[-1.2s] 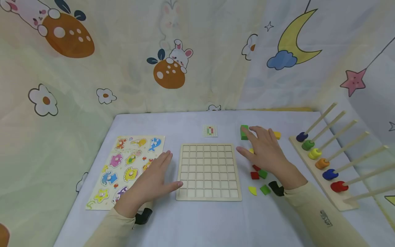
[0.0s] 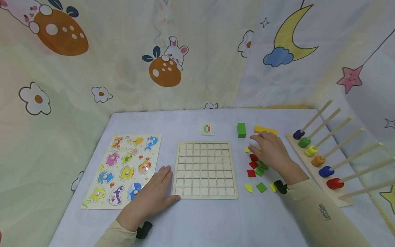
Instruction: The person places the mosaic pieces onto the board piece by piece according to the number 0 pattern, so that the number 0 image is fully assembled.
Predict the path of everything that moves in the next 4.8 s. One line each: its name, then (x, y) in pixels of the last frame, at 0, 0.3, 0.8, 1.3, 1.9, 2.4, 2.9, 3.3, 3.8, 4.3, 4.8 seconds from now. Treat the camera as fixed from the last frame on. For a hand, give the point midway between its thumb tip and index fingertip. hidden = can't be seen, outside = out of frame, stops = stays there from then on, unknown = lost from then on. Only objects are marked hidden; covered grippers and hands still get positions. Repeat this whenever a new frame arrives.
yellow quarter-circle mosaic piece: (248, 150) (248, 150) (248, 150) (248, 150) (246, 149) (241, 148) (236, 147) (229, 147) (218, 147) (208, 147) (199, 150)
right hand: (252, 144) (252, 146) (252, 150) (251, 151) (251, 152) (246, 150) (240, 149) (233, 149) (222, 149) (211, 150) (204, 152)

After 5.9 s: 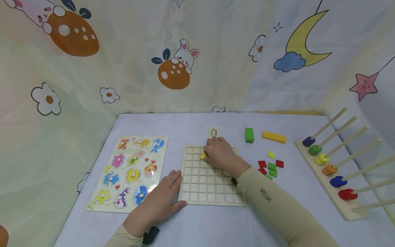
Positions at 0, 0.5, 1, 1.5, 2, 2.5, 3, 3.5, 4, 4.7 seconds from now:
right hand: (207, 159) (207, 158) (207, 158) (207, 157) (215, 151) (228, 145) (247, 142) (263, 142) (270, 147) (274, 154)

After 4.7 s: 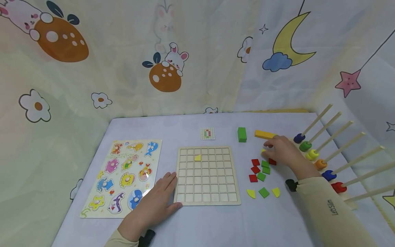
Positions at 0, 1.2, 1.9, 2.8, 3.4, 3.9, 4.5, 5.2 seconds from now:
yellow quarter-circle mosaic piece: (264, 152) (263, 151) (258, 148) (232, 146) (216, 151) (211, 156) stops
right hand: (266, 152) (265, 154) (258, 150) (233, 149) (216, 154) (213, 158) stops

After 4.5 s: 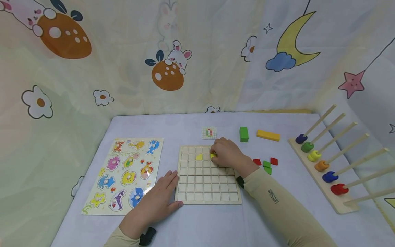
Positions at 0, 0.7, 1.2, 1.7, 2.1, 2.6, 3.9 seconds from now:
right hand: (214, 159) (213, 159) (214, 156) (223, 149) (237, 144) (250, 145) (278, 159)

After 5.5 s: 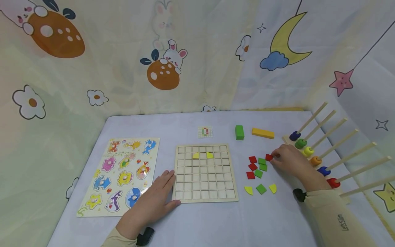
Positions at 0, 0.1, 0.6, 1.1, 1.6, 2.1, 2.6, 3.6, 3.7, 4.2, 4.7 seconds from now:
red square mosaic piece: (269, 157) (269, 156) (263, 153) (252, 150) (233, 149) (218, 152) (206, 154) (202, 155) stops
right hand: (274, 161) (274, 160) (268, 157) (256, 154) (238, 153) (222, 155) (210, 156) (206, 157) (206, 157) (207, 155) (215, 151)

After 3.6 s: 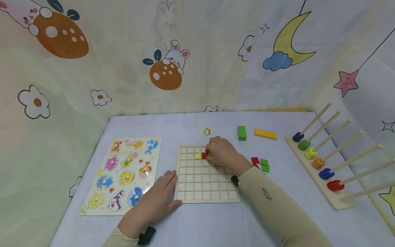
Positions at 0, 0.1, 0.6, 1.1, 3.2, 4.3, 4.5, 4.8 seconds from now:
right hand: (208, 157) (208, 157) (208, 155) (217, 151) (259, 162) (258, 162) (257, 161) (254, 160)

